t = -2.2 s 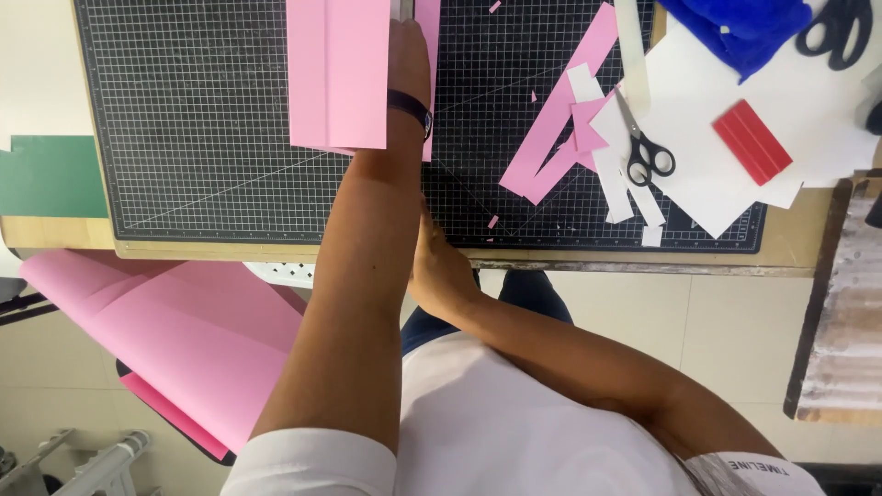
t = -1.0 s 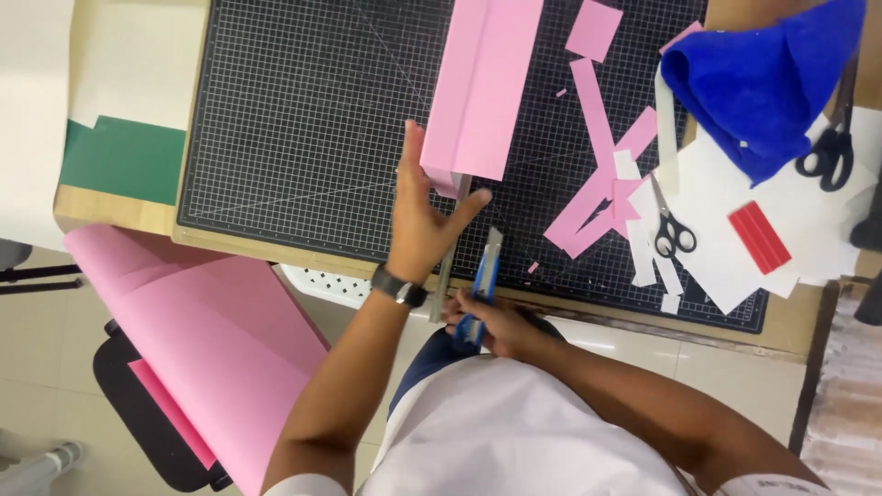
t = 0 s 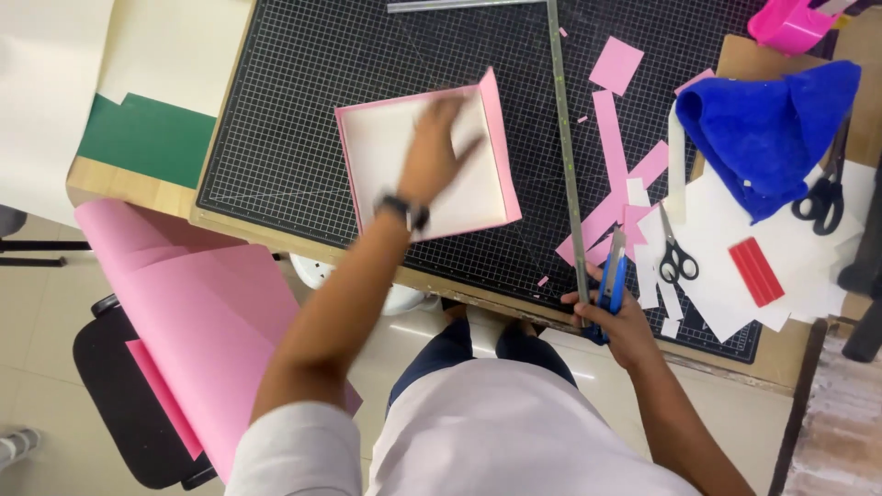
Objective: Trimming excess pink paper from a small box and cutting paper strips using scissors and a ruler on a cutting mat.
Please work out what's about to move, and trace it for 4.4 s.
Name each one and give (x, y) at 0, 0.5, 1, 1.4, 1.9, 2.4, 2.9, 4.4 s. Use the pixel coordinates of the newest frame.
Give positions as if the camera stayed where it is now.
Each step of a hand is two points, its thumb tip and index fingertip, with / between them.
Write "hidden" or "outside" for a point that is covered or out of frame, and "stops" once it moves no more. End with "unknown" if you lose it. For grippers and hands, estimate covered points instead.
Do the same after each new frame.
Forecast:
pink paper-covered box: (425, 163) (422, 162) (424, 202) (401, 224) (495, 83) (521, 82) (546, 97) (507, 104)
blue utility knife: (609, 287) (596, 270) (604, 276) (609, 285) (556, 273) (563, 253) (579, 120) (587, 126)
L-shaped metal ruler: (565, 138) (558, 136) (562, 132) (565, 138) (540, 130) (531, 141) (531, 141) (565, 35)
pink paper strip: hidden hidden hidden hidden (530, 150) (549, 144) (531, 201) (580, 112)
left hand: (470, 141)/(458, 103) (436, 254)/(419, 233) (402, 263)/(338, 286) (394, 286)/(377, 276) (482, 184)/(449, 153) (508, 191)/(484, 155) (509, 202)/(492, 166) (530, 118)/(533, 126)
right hand: (578, 307)/(587, 266) (565, 294)/(575, 253) (569, 300)/(577, 257) (574, 308)/(581, 265) (518, 299)/(537, 252) (531, 266)/(537, 257) (538, 136)/(554, 132) (567, 150)/(603, 102)

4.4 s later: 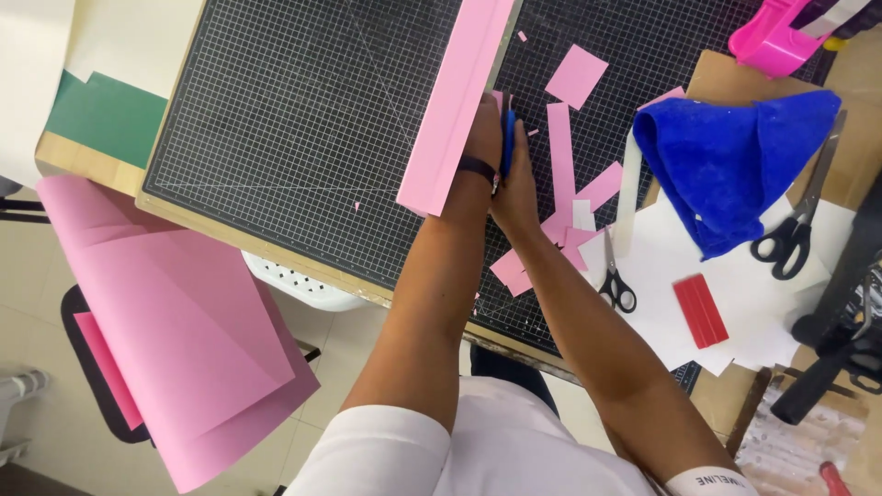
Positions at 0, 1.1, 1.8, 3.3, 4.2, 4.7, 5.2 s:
pink paper-covered box: (455, 103) (418, 107) (407, 109) (429, 103) (443, 123) (388, 157) (395, 196)
blue utility knife: (507, 138) hidden hidden (534, 205) (431, 323) (617, 317) (578, 319)
L-shaped metal ruler: (507, 34) (495, 59) (484, 80) (489, 76) (412, 275) (546, 169) (551, 145)
pink paper strip: (498, 101) (498, 101) (498, 101) (561, 170) (575, 160) stops
left hand: (477, 120)/(481, 128) (471, 111)/(473, 92) (460, 127)/(471, 120) (467, 138)/(469, 111) (437, 228)/(373, 151) (342, 201)/(329, 176) (420, 244)/(415, 230)
right hand: (485, 162)/(524, 114) (457, 177)/(496, 128) (441, 259)/(475, 213) (514, 234)/(556, 198) (406, 317)/(397, 313) (565, 326)/(581, 312) (583, 325)/(585, 322)

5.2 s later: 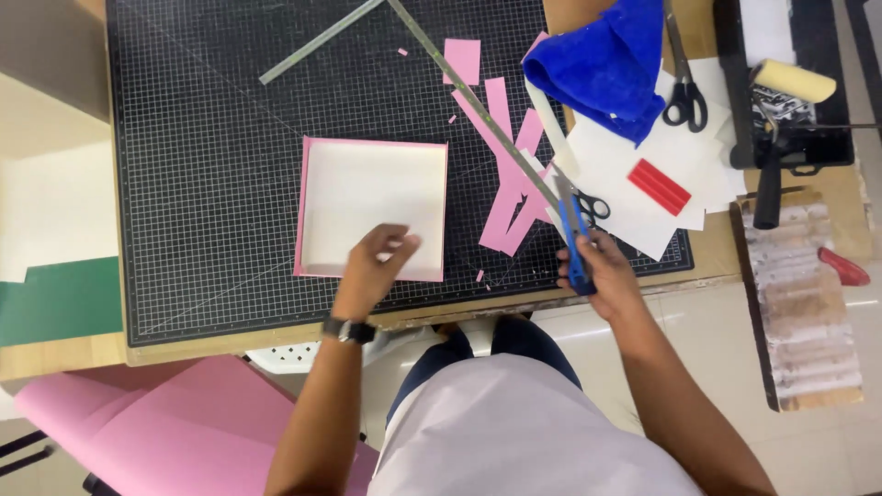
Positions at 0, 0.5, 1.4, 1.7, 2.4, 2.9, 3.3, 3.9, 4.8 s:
pink paper-covered box: (373, 208) (371, 207) (368, 202) (367, 201) (368, 199) (394, 216) (404, 214) (403, 210) (400, 206)
blue utility knife: (573, 237) (583, 149) (568, 121) stops
red plastic squeegee: (659, 186) (659, 186) (484, 174) (466, 142) (463, 226) (538, 210) (508, 200) (479, 164) (606, 146)
left hand: (416, 235)/(404, 231) (463, 204)/(437, 188) (441, 202)/(436, 193) (433, 205)/(435, 193) (430, 209)/(434, 195) (443, 195)/(416, 180) (472, 195)/(464, 193) (467, 200)/(463, 198) (488, 224)/(468, 220)
right hand: (581, 234)/(581, 234) (572, 196)/(596, 135) (500, 180)/(502, 148) (473, 165)/(467, 131) (466, 243)/(459, 210) (535, 213)/(543, 181) (507, 210)/(510, 174) (485, 177)/(480, 145) (604, 178)/(622, 152)

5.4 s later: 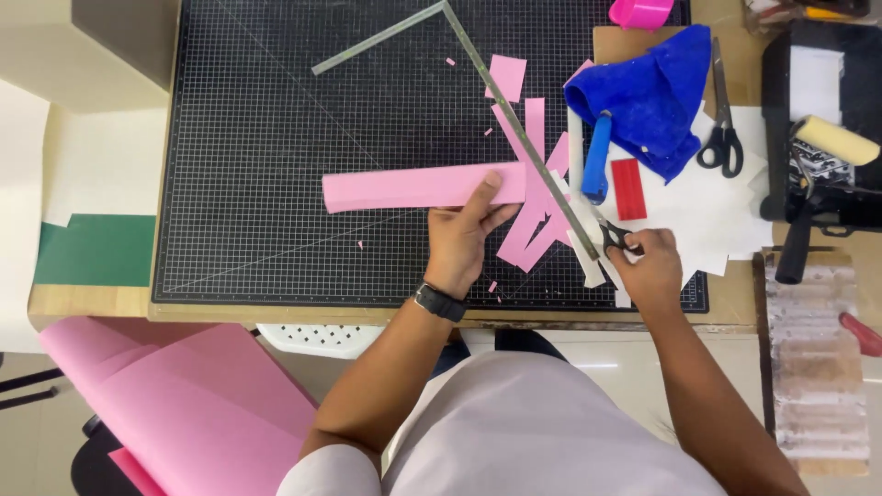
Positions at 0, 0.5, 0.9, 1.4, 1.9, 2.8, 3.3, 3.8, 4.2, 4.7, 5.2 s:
pink paper-covered box: (425, 187) (447, 189) (440, 188) (438, 199) (442, 199) (440, 199) (439, 198) (432, 196) (422, 262) (453, 278) (460, 285)
small black-handled scissors: (611, 233) (550, 248) (594, 219) (540, 256) (543, 256) (604, 230) (596, 154) (624, 110) (542, 163) (557, 183) (570, 184)
left hand: (496, 173)/(490, 175) (523, 174)/(514, 175) (514, 181)/(506, 177) (516, 183)/(510, 181) (521, 181)/(514, 180) (518, 187)/(509, 181) (427, 252)/(412, 240) (369, 200)/(347, 158) (441, 208)/(432, 166) (508, 229)/(495, 176) (522, 228)/(523, 187)
right hand: (611, 249)/(624, 242) (544, 274)/(536, 278) (560, 240)/(574, 226) (527, 280)/(523, 286) (531, 276)/(525, 286) (571, 245)/(568, 251) (547, 183)/(548, 168) (581, 135)/(578, 128) (509, 187)/(537, 170) (511, 201)/(558, 174) (551, 216)/(587, 186)

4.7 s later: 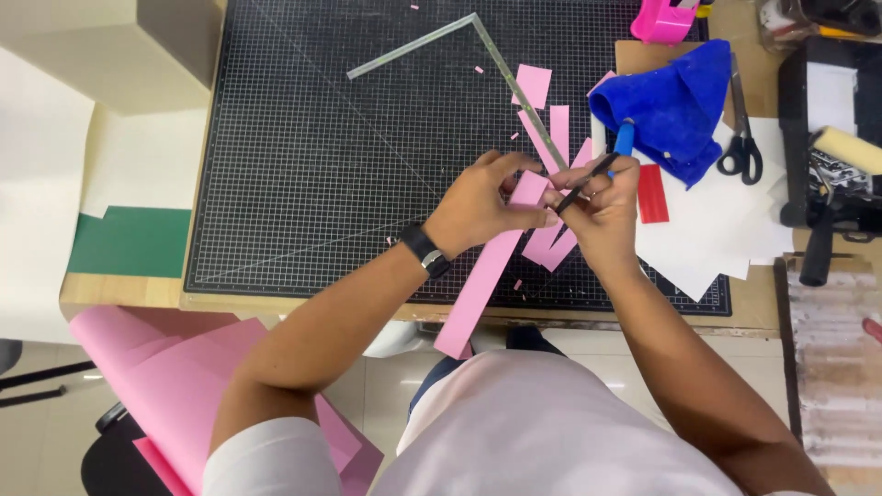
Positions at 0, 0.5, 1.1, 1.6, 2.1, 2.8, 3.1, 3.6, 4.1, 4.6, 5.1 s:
pink paper-covered box: (492, 266) (499, 272) (508, 275) stops
small black-handled scissors: (593, 176) (605, 177) (600, 208) (596, 204) (595, 204) (597, 202) (599, 198) (591, 203) (590, 203) (594, 194) (602, 200)
left hand: (547, 218)/(534, 168) (561, 216)/(561, 178) (568, 221)/(572, 189) (568, 222)/(572, 193) (569, 225)/(574, 194) (571, 224)/(575, 193) (565, 224)/(570, 188) (570, 224)/(573, 194) (571, 226)/(575, 194) (577, 227)/(575, 191) (577, 226)/(575, 184)
right hand: (547, 193)/(594, 166) (586, 207)/(622, 179) (613, 252)/(645, 223) (624, 242)/(645, 217) (623, 240)/(649, 218) (629, 230)/(646, 220) (618, 239)/(649, 215) (608, 245)/(642, 217) (607, 244)/(644, 221) (617, 230)/(637, 220) (615, 242)/(634, 219)

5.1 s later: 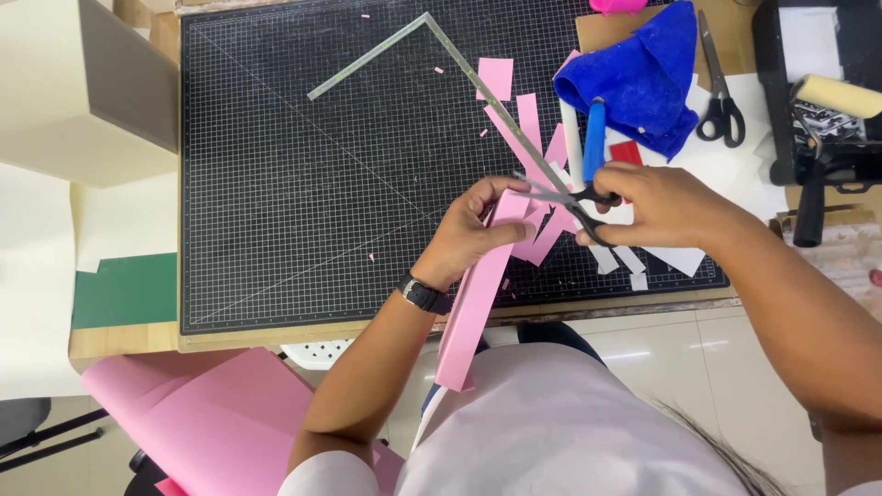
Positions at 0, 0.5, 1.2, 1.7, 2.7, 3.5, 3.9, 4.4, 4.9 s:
pink paper-covered box: (482, 291) (481, 290) (482, 290) (481, 289) (469, 288) (482, 153) (472, 160) stops
small black-handled scissors: (568, 198) (556, 203) (560, 201) (557, 203) (577, 167) (503, 257) (473, 269) stops
left hand: (539, 232)/(534, 188) (535, 233)/(530, 201) (538, 236)/(535, 196) (533, 234)/(528, 203) (511, 227)/(508, 163) (422, 207)/(415, 178) (424, 233)/(414, 199) stops
right hand: (585, 240)/(604, 212) (579, 243)/(602, 215) (591, 228)/(612, 219) (580, 241)/(602, 215) (586, 204)/(604, 202) (509, 295)/(511, 293) (476, 294)/(477, 306) (474, 296)/(477, 311) (476, 293)/(484, 311)

